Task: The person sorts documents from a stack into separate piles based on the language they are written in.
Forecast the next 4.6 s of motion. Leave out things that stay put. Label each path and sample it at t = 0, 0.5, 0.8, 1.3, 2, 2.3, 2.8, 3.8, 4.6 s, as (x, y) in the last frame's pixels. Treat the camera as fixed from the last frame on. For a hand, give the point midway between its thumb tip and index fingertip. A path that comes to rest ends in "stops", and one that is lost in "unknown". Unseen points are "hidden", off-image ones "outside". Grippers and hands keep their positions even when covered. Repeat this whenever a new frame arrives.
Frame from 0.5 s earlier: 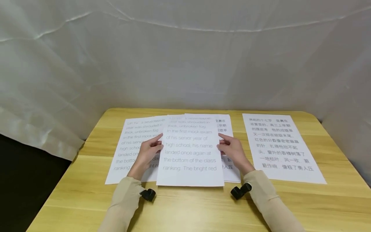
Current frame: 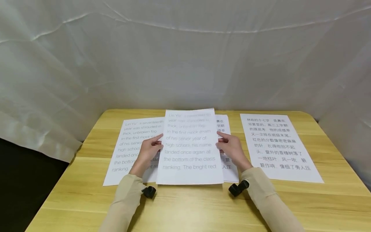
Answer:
white sheet with English text: (190, 144) (170, 145) (154, 146) (142, 146) stops
left hand: (163, 139) (143, 143) (128, 145) (117, 146) (117, 147) (116, 147) (114, 141) (172, 132) (184, 133)
right hand: (218, 138) (198, 137) (182, 137) (168, 136) (168, 145) (168, 145) (166, 142) (223, 135) (232, 136)

